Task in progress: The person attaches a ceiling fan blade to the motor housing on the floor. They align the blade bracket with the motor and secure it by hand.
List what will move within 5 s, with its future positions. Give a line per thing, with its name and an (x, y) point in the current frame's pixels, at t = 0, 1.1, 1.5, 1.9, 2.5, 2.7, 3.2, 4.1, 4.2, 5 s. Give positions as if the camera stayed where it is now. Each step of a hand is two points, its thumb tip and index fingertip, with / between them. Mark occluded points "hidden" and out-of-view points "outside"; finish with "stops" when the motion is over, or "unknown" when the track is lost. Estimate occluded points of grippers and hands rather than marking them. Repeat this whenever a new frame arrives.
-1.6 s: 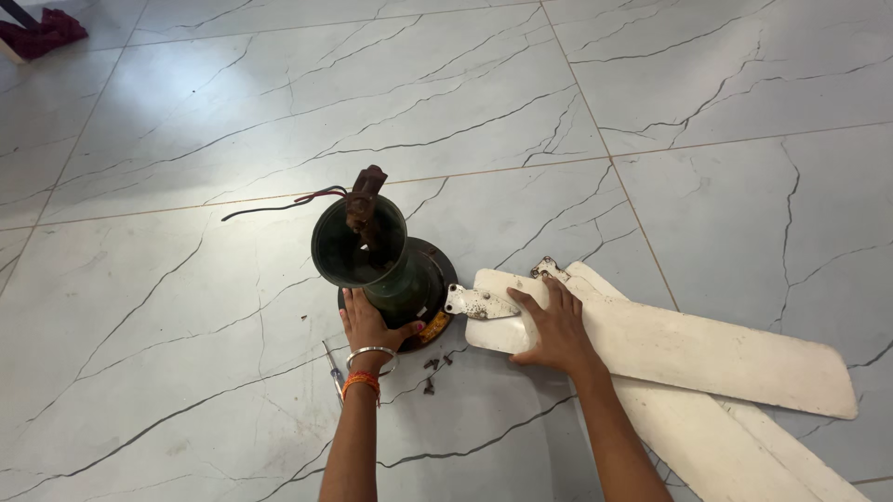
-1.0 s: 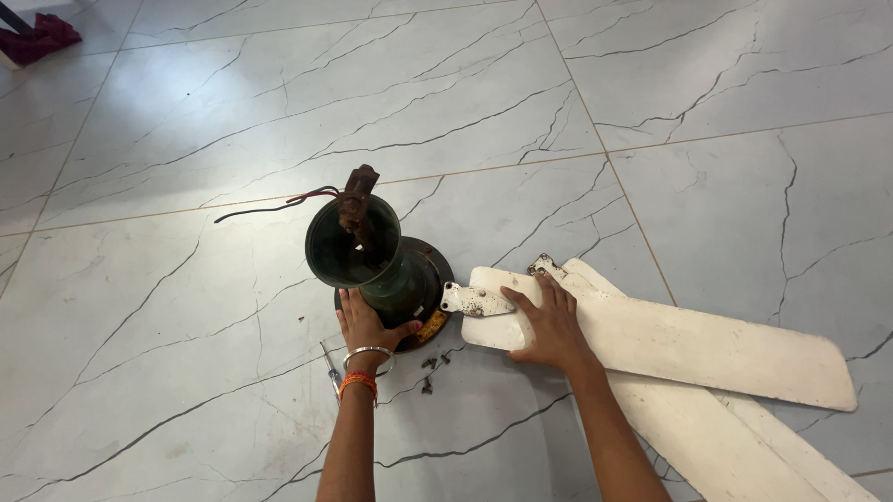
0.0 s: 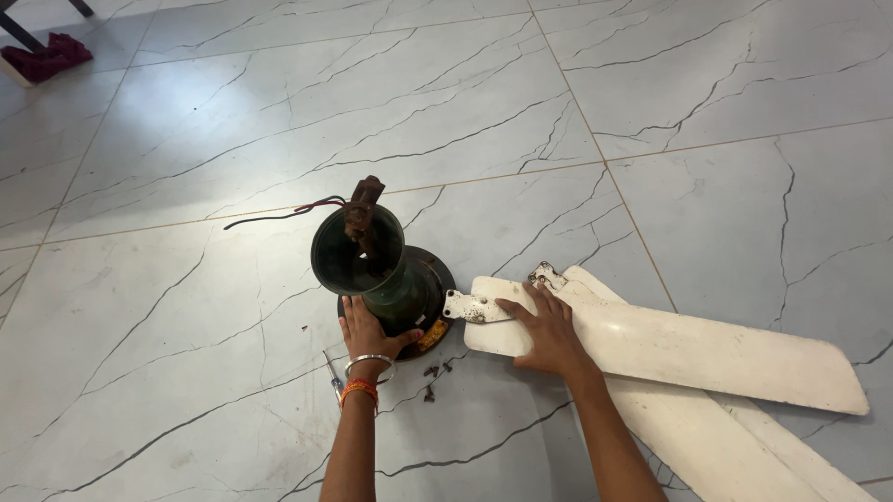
white fan blade with bracket: (661, 347) (659, 332) (659, 331) (660, 332) (654, 331) stops
small dark screw: (446, 367) (446, 367) (446, 367) (446, 367) (446, 367) (445, 367) (456, 346) (475, 307) (482, 303) (493, 300)
left hand: (423, 335)/(363, 290) (424, 334)/(363, 289) (425, 333)/(362, 290) (425, 334)/(362, 290) (424, 332)/(362, 289) (425, 332)/(361, 289) (425, 333)/(362, 290) (431, 336)/(428, 320) (433, 339)/(438, 317) (454, 351)/(452, 309)
right hand: (519, 364)/(499, 300) (522, 361)/(498, 299) (522, 360)/(499, 297) (522, 360)/(502, 295) (458, 354)/(454, 319) (446, 374)/(446, 361) (449, 371)/(449, 363) (477, 314)/(475, 304) (482, 307)/(482, 301) (495, 306)/(496, 298)

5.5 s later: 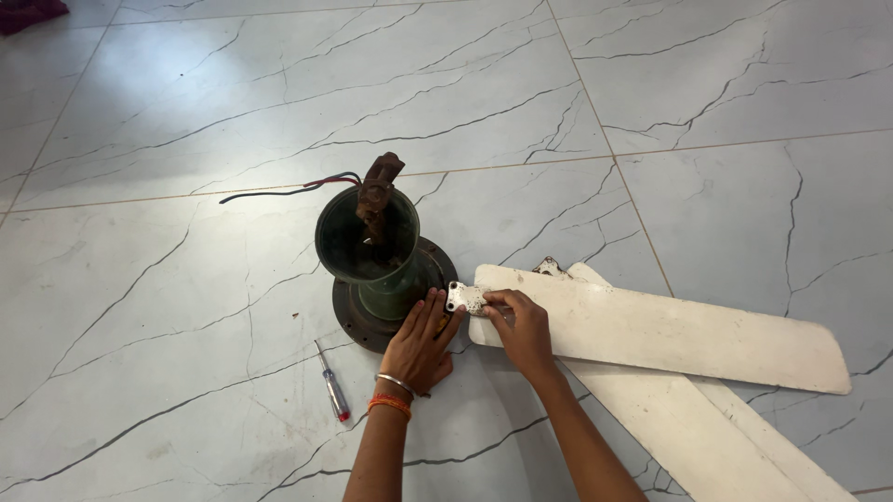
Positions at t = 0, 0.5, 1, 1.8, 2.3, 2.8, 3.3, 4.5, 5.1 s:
small dark screw: (484, 301) (465, 304) (455, 304) (450, 304) (449, 304) hidden hidden hidden hidden
right hand: (485, 308)/(487, 297) (468, 310)/(469, 299) (466, 314)/(460, 301) (463, 314)/(451, 301) (460, 310)/(451, 297) (470, 293)/(470, 282) (537, 285)/(547, 275) (507, 289)/(535, 276) (506, 286)/(536, 277)

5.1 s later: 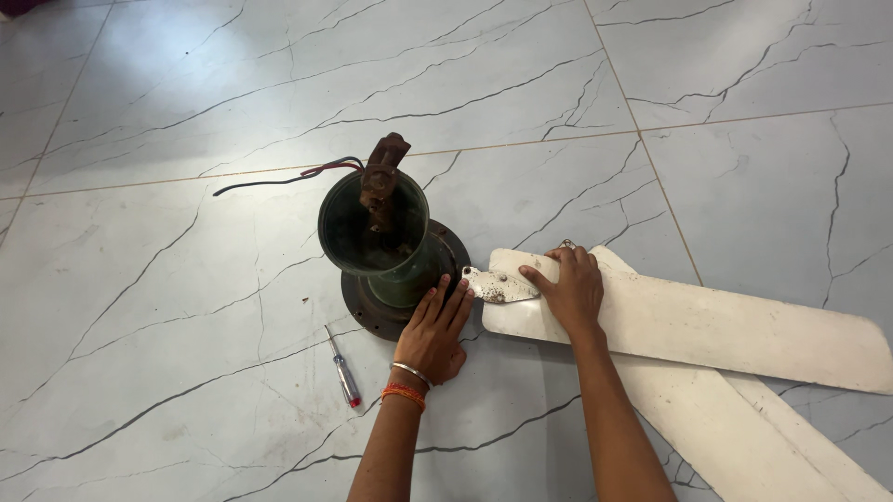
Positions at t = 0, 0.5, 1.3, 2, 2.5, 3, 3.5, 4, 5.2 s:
right hand: (521, 270)/(552, 259) (519, 268)/(551, 261) (525, 267)/(551, 262) (526, 264)/(550, 262) (526, 263)/(550, 262) (526, 261)/(549, 261) (546, 274)/(531, 271) (559, 266)/(553, 254) (595, 265)/(574, 254)

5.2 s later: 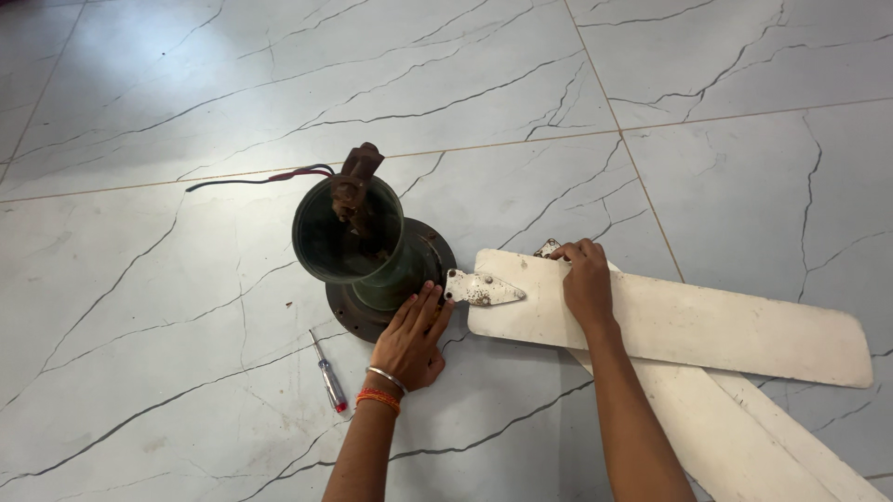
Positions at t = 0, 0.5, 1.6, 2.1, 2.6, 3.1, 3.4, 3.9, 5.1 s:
right hand: (576, 267)/(556, 257) (568, 272)/(551, 265) (570, 267)/(554, 262) (568, 270)/(555, 264) (569, 268)/(557, 265) (569, 268)/(559, 266) (570, 269)/(559, 267) (573, 267)/(562, 259) (452, 276)/(448, 267)

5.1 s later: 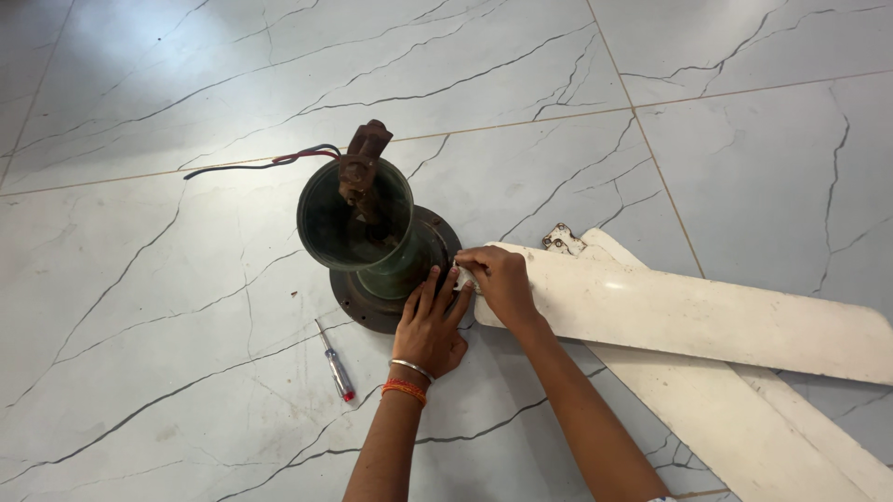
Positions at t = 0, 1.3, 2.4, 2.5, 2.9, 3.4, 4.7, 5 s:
white fan blade with bracket: (687, 314) (688, 315) (690, 321) (692, 321) (687, 324) (684, 328) (692, 337) (694, 333)
left hand: (450, 334)/(468, 282) (451, 335)/(468, 282) (453, 339)/(467, 284) (452, 338)/(466, 283) (453, 343)/(464, 285) (445, 322)/(442, 300) (423, 318)/(364, 252) (423, 326)/(360, 253)
right hand: (464, 263)/(460, 254) (460, 262)/(460, 257) (464, 266)/(459, 256) (460, 265)/(460, 257) (455, 266)/(468, 266) (461, 267)/(465, 259) (461, 282)/(457, 272) (463, 281)/(463, 272)

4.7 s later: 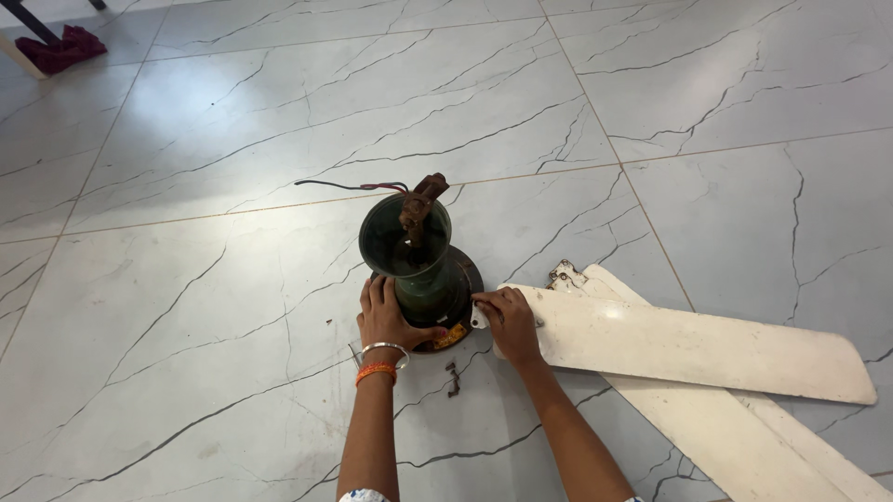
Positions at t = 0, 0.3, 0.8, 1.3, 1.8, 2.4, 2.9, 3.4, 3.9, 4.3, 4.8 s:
white fan blade with bracket: (682, 346) (684, 342) (681, 343) (684, 342) (685, 339) (678, 338) (676, 338) (675, 336) (670, 330) stops
left hand: (445, 336)/(393, 277) (445, 343)/(390, 277) (449, 344)/(390, 283) (449, 344)/(390, 285) (454, 345)/(391, 295) (452, 344)/(385, 284) stops

